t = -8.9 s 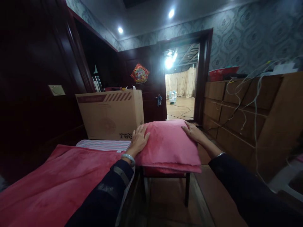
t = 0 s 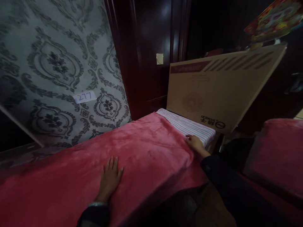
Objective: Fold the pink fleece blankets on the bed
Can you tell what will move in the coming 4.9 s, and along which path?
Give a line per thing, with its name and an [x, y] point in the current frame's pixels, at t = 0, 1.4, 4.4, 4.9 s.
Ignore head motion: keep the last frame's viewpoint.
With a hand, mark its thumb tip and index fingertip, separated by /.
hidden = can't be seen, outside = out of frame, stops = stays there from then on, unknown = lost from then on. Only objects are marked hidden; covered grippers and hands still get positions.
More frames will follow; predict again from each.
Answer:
pink fleece blanket: [109, 167] [119, 164] [115, 174] [116, 176]
left hand: [119, 168]/[116, 159] [119, 169]/[116, 160] outside [96, 180]/[98, 170]
right hand: [185, 139]/[185, 138] [191, 132]/[193, 135] unknown

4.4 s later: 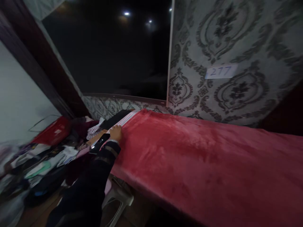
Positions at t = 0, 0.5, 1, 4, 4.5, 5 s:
pink fleece blanket: [213, 164] [208, 164] [214, 151] [219, 153] [217, 152] [219, 156]
left hand: [120, 131]/[120, 129] [191, 150]/[192, 143] [208, 157]/[211, 149] [228, 167]/[228, 168] [247, 214]/[252, 198] outside

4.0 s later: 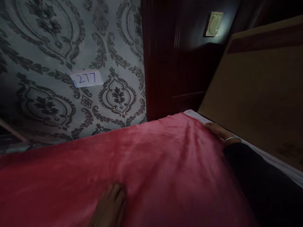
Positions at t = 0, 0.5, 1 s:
pink fleece blanket: [125, 173] [114, 184] [112, 193]
left hand: [123, 199]/[127, 195] outside outside
right hand: [199, 122]/[197, 126] [247, 165]/[251, 169] [268, 165]/[270, 168]

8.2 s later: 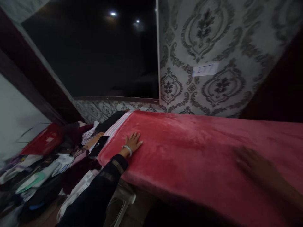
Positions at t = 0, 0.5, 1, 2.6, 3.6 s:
left hand: [141, 142]/[139, 135] [142, 142]/[139, 134] [171, 164]/[170, 152] [183, 152]/[185, 141] [211, 149]/[210, 140]

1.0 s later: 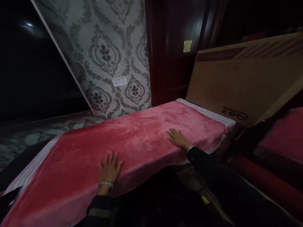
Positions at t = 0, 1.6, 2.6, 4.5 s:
left hand: [120, 162]/[118, 154] [128, 147]/[128, 139] [144, 135]/[142, 130] [144, 141]/[144, 134]
right hand: [168, 138]/[166, 132] [169, 128]/[166, 122] unknown

